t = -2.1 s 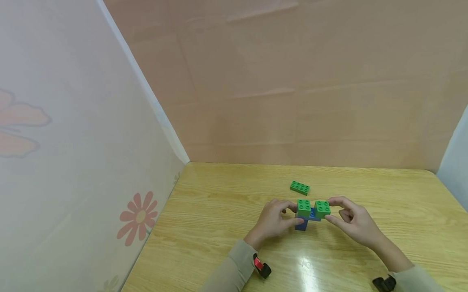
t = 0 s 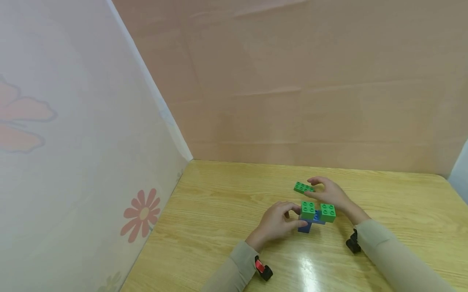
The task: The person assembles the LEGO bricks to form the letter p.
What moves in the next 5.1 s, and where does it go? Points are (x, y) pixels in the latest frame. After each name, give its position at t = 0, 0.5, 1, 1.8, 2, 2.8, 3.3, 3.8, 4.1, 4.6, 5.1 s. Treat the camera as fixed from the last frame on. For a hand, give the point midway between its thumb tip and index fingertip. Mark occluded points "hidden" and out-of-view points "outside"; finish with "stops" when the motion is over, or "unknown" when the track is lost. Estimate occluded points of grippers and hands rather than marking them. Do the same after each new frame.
flat green 2x4 LEGO plate: (304, 188) (303, 189) (304, 188) (315, 186) (315, 186) (314, 196) (312, 203) stops
right hand: (312, 188) (309, 191) (310, 190) (322, 188) (323, 188) (321, 199) (319, 207) stops

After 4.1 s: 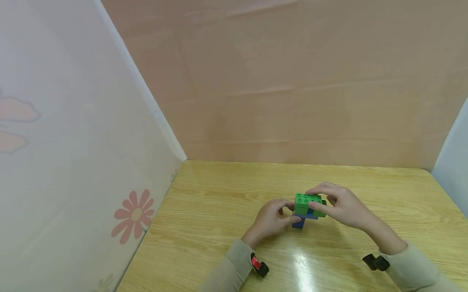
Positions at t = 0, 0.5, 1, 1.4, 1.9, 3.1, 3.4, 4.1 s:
flat green 2x4 LEGO plate: (308, 199) (308, 199) (309, 199) (309, 200) (309, 200) (295, 182) (294, 182) (292, 187)
blue and green LEGO assembly: (305, 214) (305, 214) (305, 215) (306, 213) (306, 214) (294, 204) stops
left hand: (304, 216) (304, 216) (304, 217) (304, 218) (304, 219) (295, 214) stops
right hand: (315, 201) (314, 202) (316, 204) (324, 206) (328, 210) (313, 194) (311, 193) (308, 197)

